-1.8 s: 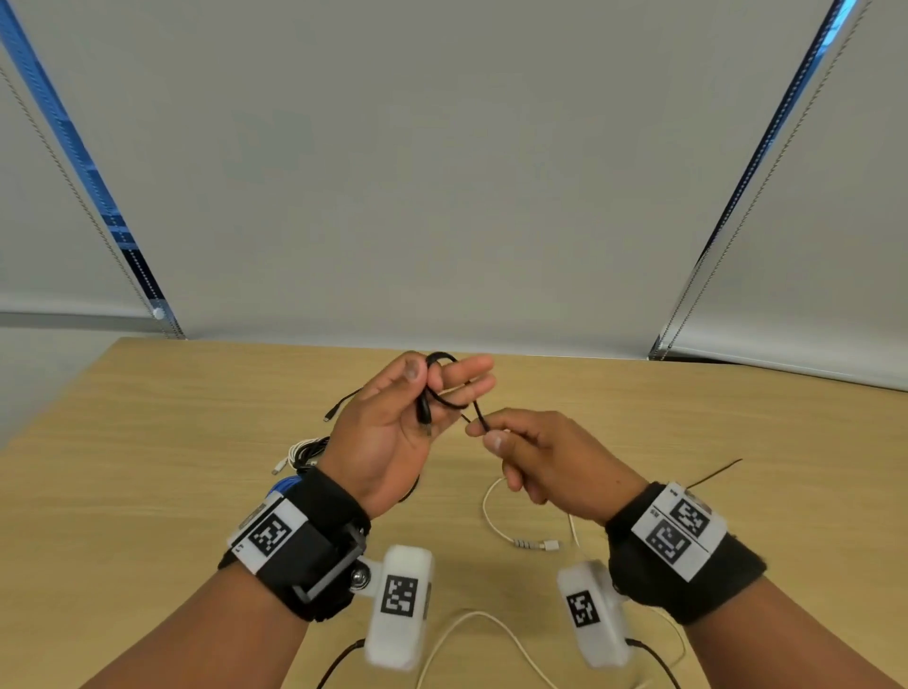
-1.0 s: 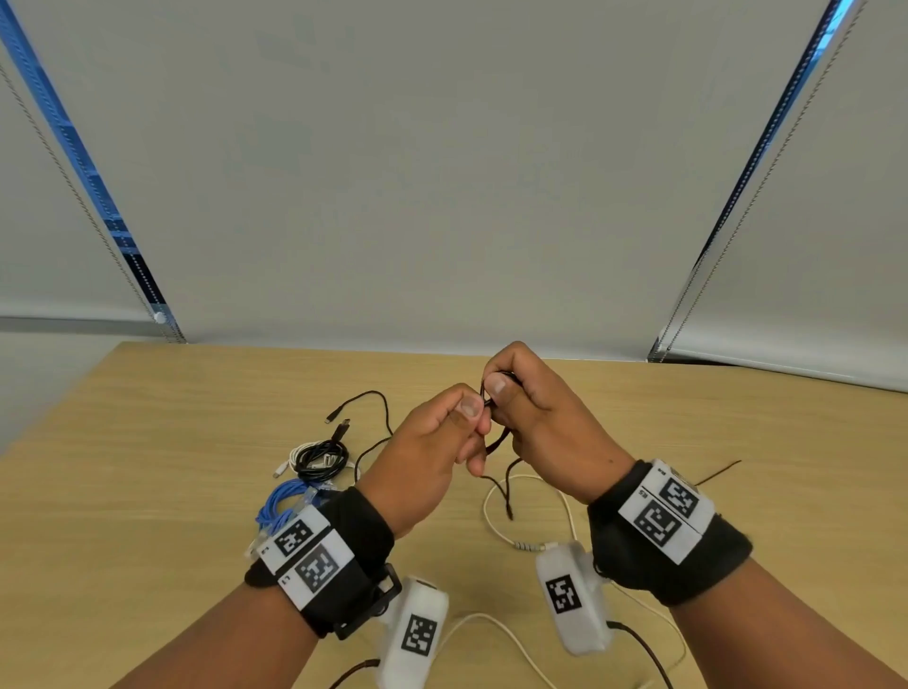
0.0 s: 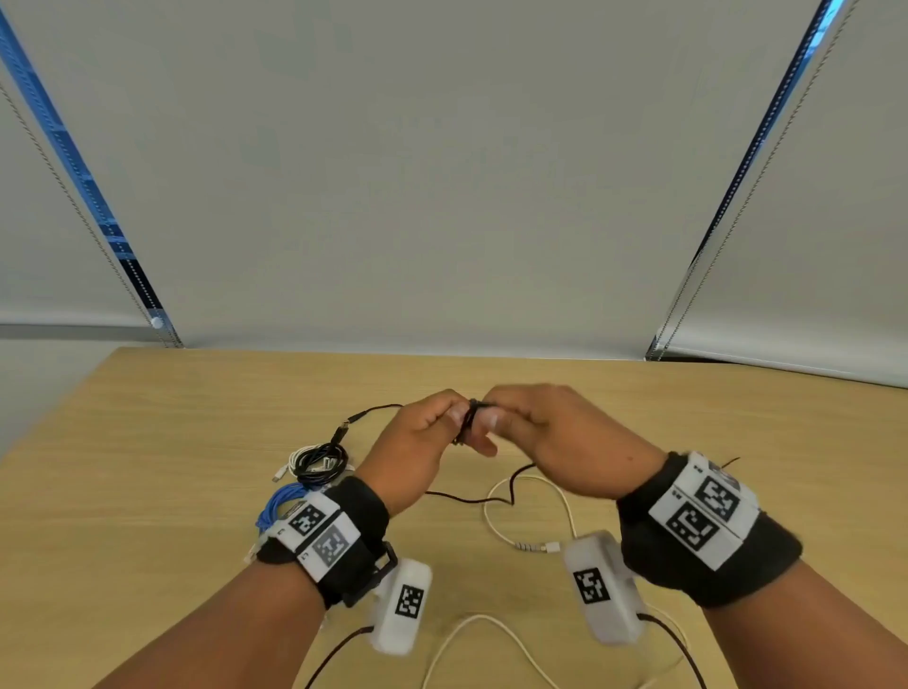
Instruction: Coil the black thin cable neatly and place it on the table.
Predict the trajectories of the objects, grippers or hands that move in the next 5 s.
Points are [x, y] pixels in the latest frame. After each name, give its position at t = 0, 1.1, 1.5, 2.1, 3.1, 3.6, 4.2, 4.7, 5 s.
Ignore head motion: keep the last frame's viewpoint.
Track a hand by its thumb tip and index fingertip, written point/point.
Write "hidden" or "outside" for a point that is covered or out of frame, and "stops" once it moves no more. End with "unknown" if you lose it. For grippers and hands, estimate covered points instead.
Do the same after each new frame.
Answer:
thin black cable: [470, 420] [424, 354] [472, 405] [487, 400] [509, 392] [479, 371] [459, 375] [492, 423] [496, 436]
left hand: [457, 404]/[473, 429] [406, 329]/[415, 352] [466, 382]/[490, 410] [464, 372]/[476, 405] [495, 392]/[513, 419] [451, 351]/[469, 377] [450, 366]/[463, 387] [473, 392]/[489, 418] [481, 413]/[494, 424]
right hand: [482, 411]/[476, 437] [473, 469]/[467, 468] [493, 377]/[493, 387] [500, 354]/[494, 368] [514, 358]/[512, 377] [512, 367]/[504, 387] [487, 415]/[473, 432] [500, 367]/[499, 390] [492, 368]/[495, 390]

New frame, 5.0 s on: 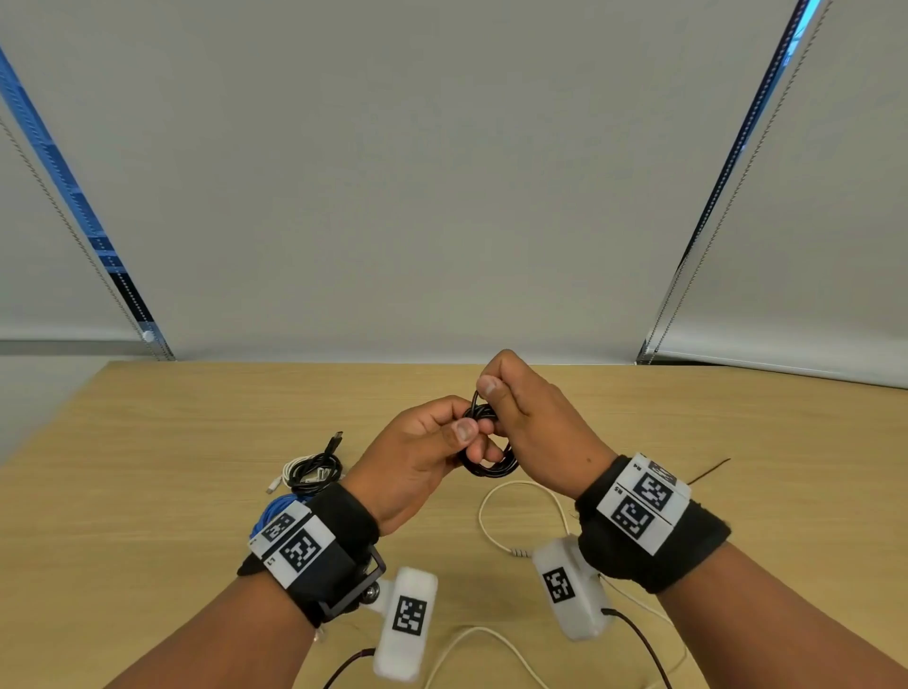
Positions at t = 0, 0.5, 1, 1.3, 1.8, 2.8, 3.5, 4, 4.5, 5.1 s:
thin black cable: [488, 443] [480, 418] [453, 407] [442, 414] [411, 391] [436, 400] [449, 399] [465, 448] [473, 444] [444, 416]
left hand: [473, 421]/[486, 431] [459, 403]/[469, 411] [436, 401]/[454, 400] [421, 401]/[439, 405] [389, 379]/[407, 387] [414, 388]/[428, 390] [432, 386]/[445, 405] [451, 422]/[465, 450] [464, 418]/[471, 433] [432, 399]/[448, 403]
right hand: [482, 376]/[486, 398] [484, 431]/[482, 448] [462, 424]/[449, 429] [472, 419]/[472, 433] [486, 439]/[486, 467] [495, 413]/[497, 405] [472, 415]/[467, 421] [520, 343]/[508, 341] [502, 386]/[479, 392] [488, 417]/[480, 422]

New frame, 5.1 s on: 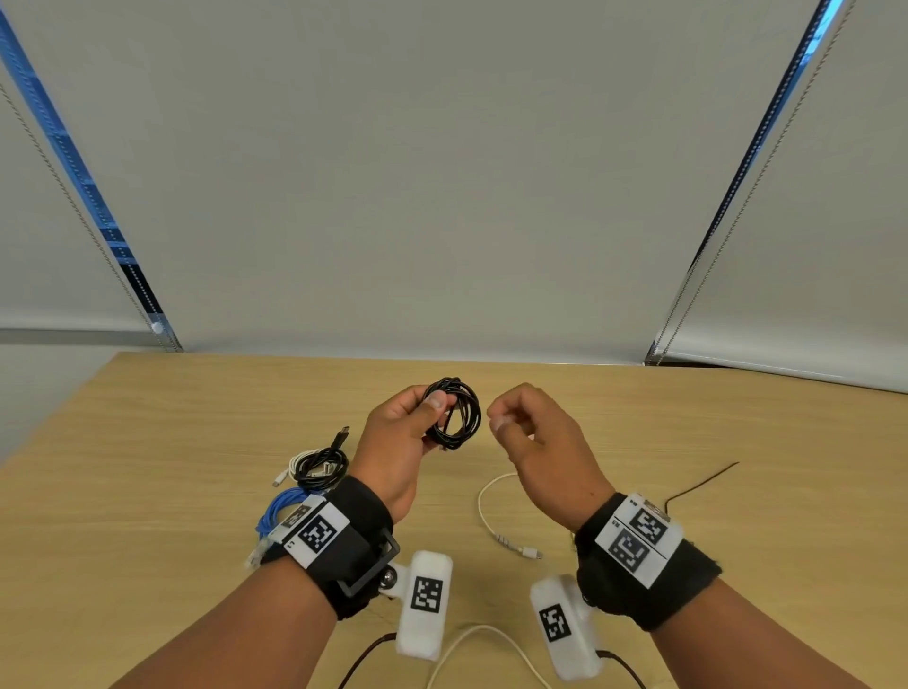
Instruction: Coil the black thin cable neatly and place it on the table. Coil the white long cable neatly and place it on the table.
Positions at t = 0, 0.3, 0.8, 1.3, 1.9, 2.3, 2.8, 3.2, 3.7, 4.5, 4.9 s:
thin black cable: [453, 413] [453, 417] [447, 418] [456, 417] [445, 421] [461, 419] [463, 422] [469, 412] [466, 424] [416, 472] [340, 508]
left hand: [441, 396]/[457, 400] [438, 405]/[452, 409] [436, 405]/[444, 414] [445, 406]/[459, 413] [428, 400]/[450, 401] [439, 401]/[460, 405] [442, 414]/[460, 417] [446, 400]/[461, 398] [446, 400]/[469, 407] [407, 442]/[408, 461] [341, 472]/[329, 451]
right hand: [497, 416]/[488, 420] [457, 437]/[444, 421] [453, 452]/[449, 422] [483, 406]/[485, 431] [479, 424]/[475, 438] [486, 421]/[485, 442] [510, 416]/[496, 419] [517, 411]/[501, 409] [492, 417]/[479, 402] [488, 470]/[479, 474] [504, 539]/[506, 532]

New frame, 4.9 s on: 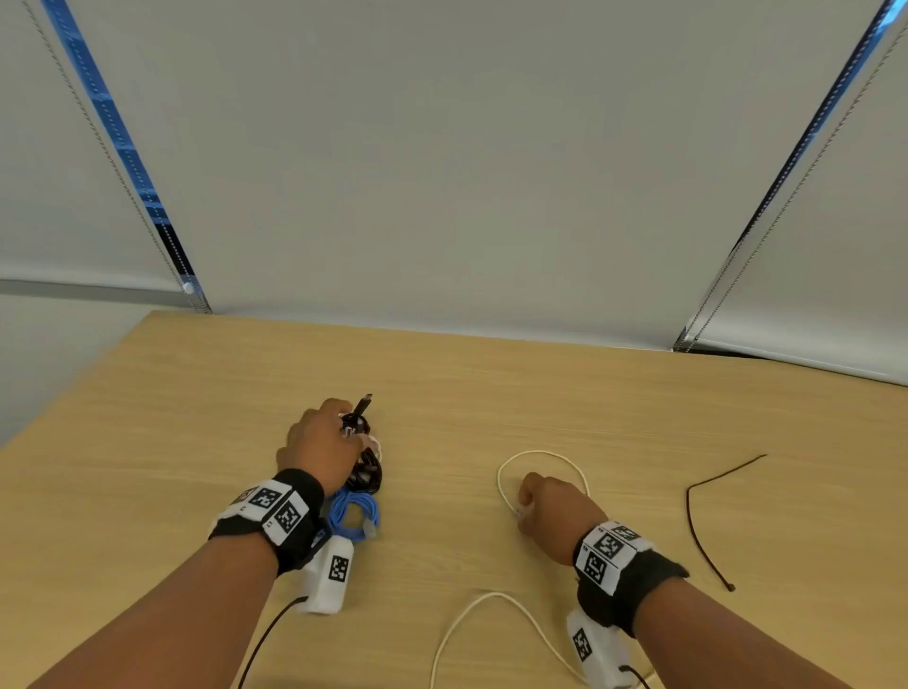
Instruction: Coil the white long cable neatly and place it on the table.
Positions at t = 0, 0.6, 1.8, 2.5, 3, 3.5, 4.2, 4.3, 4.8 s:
thin black cable: [363, 470] [356, 448] stops
long white cable: [522, 509] [517, 393] [513, 411] [510, 360] [507, 391] [537, 415] [487, 335] [496, 347] [540, 372]
left hand: [363, 436]/[352, 415] [491, 419]/[499, 440] [490, 368]/[516, 386] [479, 330]/[480, 369] [490, 358]/[510, 383] [510, 381]/[517, 419] [472, 318]/[494, 334] [486, 335]/[502, 347] [510, 354]/[524, 394]
right hand: [522, 513]/[523, 507] [533, 412]/[527, 390] [510, 418]/[500, 434] [546, 390]/[537, 403] [518, 391]/[521, 416] [521, 366]/[527, 386] [499, 455]/[479, 446] [498, 451]/[469, 436] [545, 347]/[523, 350]

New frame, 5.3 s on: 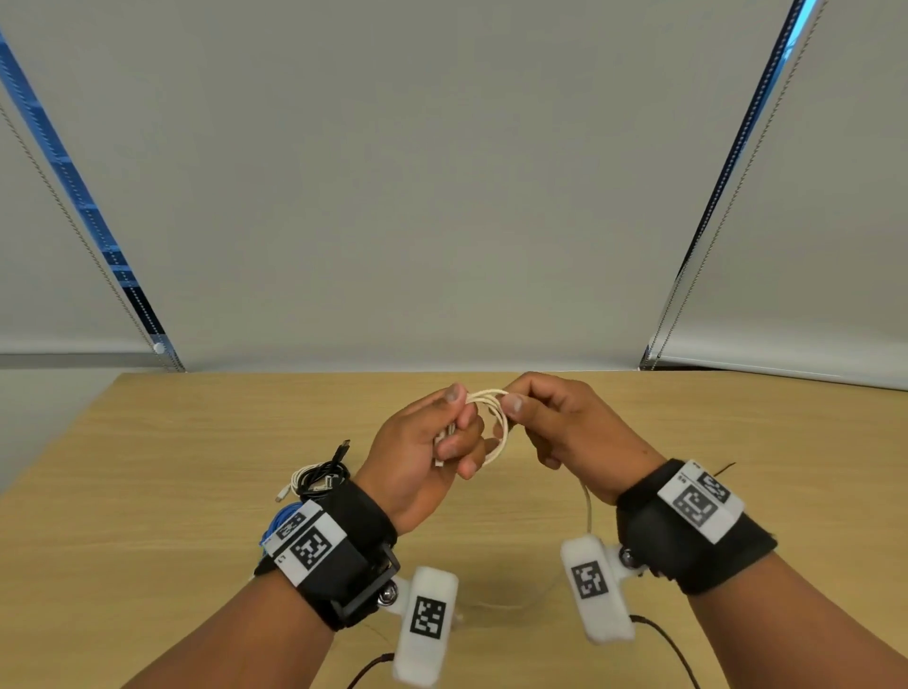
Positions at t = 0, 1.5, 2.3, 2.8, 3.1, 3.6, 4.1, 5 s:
long white cable: [482, 425] [493, 451] [474, 436] [440, 435] [451, 434] [455, 416] [475, 423] [482, 470]
left hand: [462, 384]/[463, 423] [474, 429]/[486, 445] [453, 423]/[469, 430] [419, 419]/[432, 435] [428, 430]/[441, 443] [431, 408]/[444, 421] [447, 405]/[465, 420] [476, 442]/[485, 464]
right hand: [504, 393]/[500, 417] [503, 427]/[501, 445] [472, 454]/[468, 468] [492, 453]/[499, 471] [501, 448]/[492, 455] [518, 433]/[514, 427] [495, 457]/[483, 441] [495, 427]/[499, 425]

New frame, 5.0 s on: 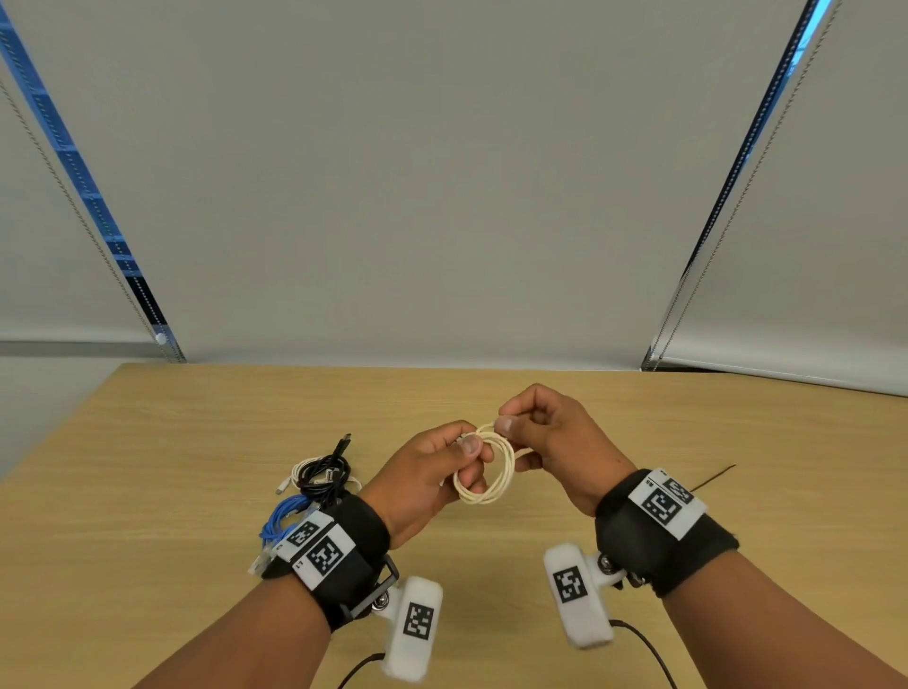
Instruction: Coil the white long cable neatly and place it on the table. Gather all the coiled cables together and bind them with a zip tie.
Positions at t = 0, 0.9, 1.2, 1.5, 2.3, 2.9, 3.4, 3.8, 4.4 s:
thin black cable: [331, 493] [331, 493] [331, 493] [331, 493] [336, 503] [340, 511] [326, 486] [303, 526] [278, 549]
long white cable: [484, 466] [472, 459] [450, 465] [419, 481] [367, 527] [230, 619] [251, 569] [262, 564] [225, 566]
left hand: [479, 438]/[487, 460] [456, 433]/[476, 443] [438, 443]/[450, 448] [403, 459]/[417, 463] [356, 499]/[370, 509] [224, 607]/[241, 603] [245, 560]/[264, 554] [286, 548]/[290, 557] [243, 548]/[263, 549]
right hand: [497, 423]/[501, 421] [483, 444]/[487, 442] [457, 449]/[466, 452] [427, 467]/[429, 466] [379, 506]/[378, 511] [318, 552]/[343, 533] [315, 525]/[327, 521] [295, 560]/[307, 572] [300, 530]/[290, 536]

